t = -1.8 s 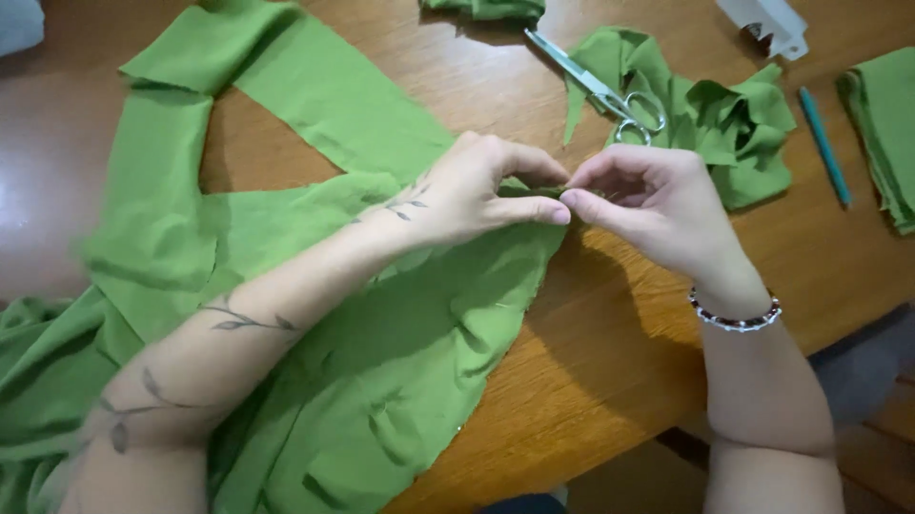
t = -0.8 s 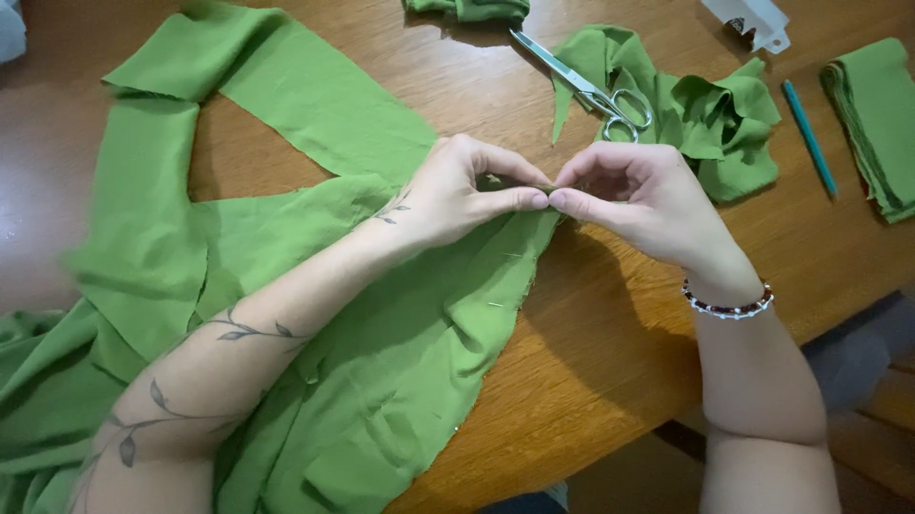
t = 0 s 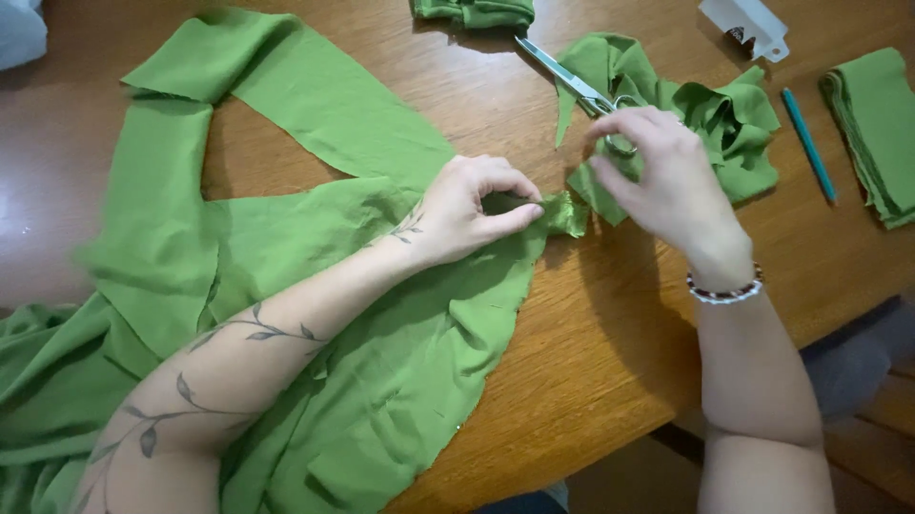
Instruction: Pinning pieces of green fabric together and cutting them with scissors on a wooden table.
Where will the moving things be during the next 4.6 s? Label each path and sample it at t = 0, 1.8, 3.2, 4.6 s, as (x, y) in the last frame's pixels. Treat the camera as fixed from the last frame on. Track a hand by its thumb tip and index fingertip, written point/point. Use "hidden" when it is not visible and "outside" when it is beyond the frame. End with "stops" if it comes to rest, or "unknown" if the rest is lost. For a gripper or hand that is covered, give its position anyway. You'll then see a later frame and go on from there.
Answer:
large green fabric garment: (355, 321) outside (290, 430) (290, 430)
small translucent plastic pin box: hidden outside (519, 163) (514, 170)
left hand: (536, 212)/(539, 209) (362, 248)/(344, 240) (513, 178)/(519, 122) (514, 177)/(533, 143)
right hand: (595, 163)/(587, 139) outside (567, 138)/(546, 114) (560, 137)/(544, 137)

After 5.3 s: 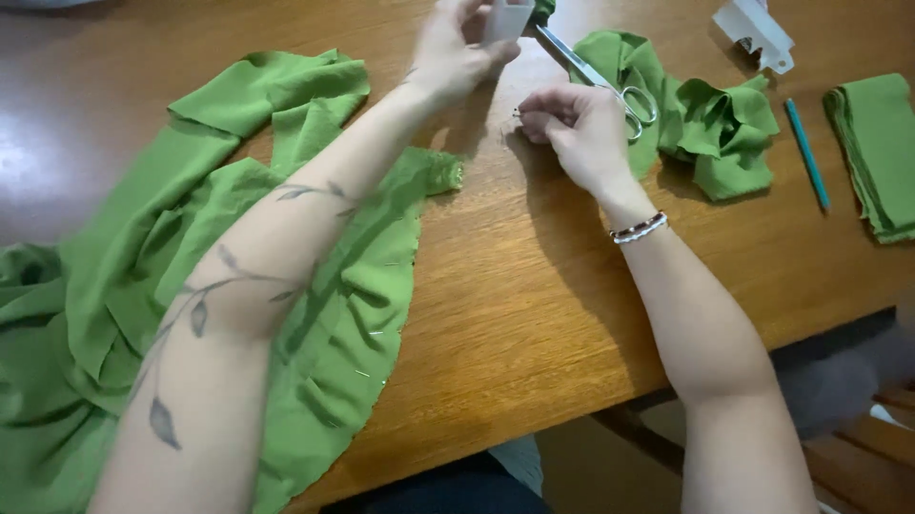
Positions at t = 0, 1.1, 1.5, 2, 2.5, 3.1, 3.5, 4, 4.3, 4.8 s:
large green fabric garment: (286, 314) (250, 270) (257, 251) (243, 233) (244, 231) (247, 234) (244, 230) (248, 226) (246, 239) (245, 242)
small translucent plastic pin box: (508, 20) (490, 42) stops
bunch of sewing pins: (518, 116) (498, 106) stops
single sewing pin: hidden hidden (458, 140) (441, 148) (433, 155) (423, 155) hidden hidden hidden hidden
left hand: (519, 47)/(506, 7) (422, 178)/(411, 157) (417, 174)/(406, 166) (412, 156)/(401, 145) (413, 160)/(407, 131) (419, 159)/(407, 140) (423, 153)/(409, 130) (407, 120)/(402, 124) (379, 161)/(406, 155) (348, 178)/(402, 170)
right hand: (523, 118)/(520, 110) (480, 122)/(477, 119) (475, 138)/(476, 133) (446, 148)/(450, 145) (445, 155)/(442, 154) (423, 165)/(433, 170) (436, 157)/(448, 145) (446, 156)/(470, 161) (448, 160)/(469, 172) (452, 158)/(468, 176)

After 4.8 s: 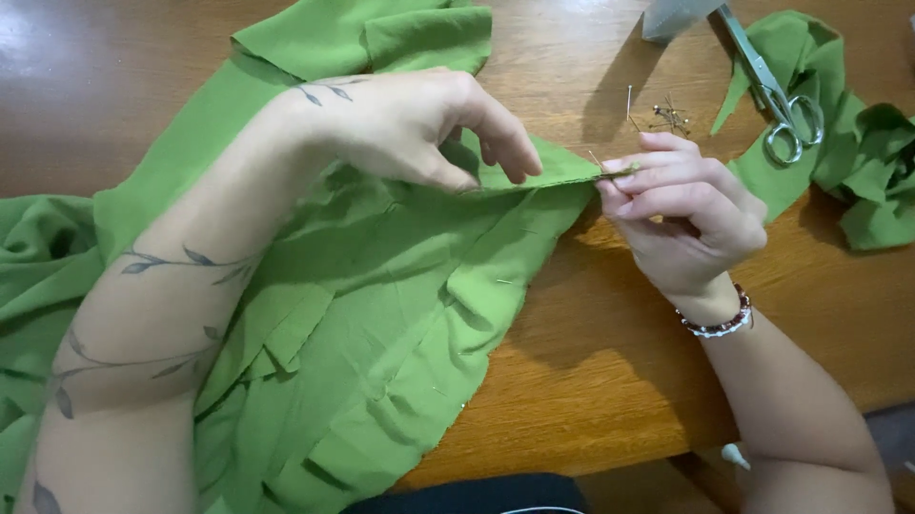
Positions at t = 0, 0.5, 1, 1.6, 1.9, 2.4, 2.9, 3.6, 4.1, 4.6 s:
left hand: (467, 183)/(535, 181) (487, 154)/(503, 165) (423, 166)/(474, 133) (474, 121)/(501, 101) (550, 165)/(569, 144) (518, 150)/(556, 137) (568, 195)/(549, 184) (557, 182)/(572, 188) (567, 190)/(575, 197) (557, 174)/(568, 174)
right hand: (602, 177)/(625, 208) (605, 177)/(631, 209) (605, 176)/(630, 205) (610, 173)/(634, 202) (609, 174)/(634, 203) (612, 171)/(641, 194) (608, 176)/(639, 196) (604, 191)/(639, 205) (592, 199)/(627, 190) (592, 188)/(603, 153)

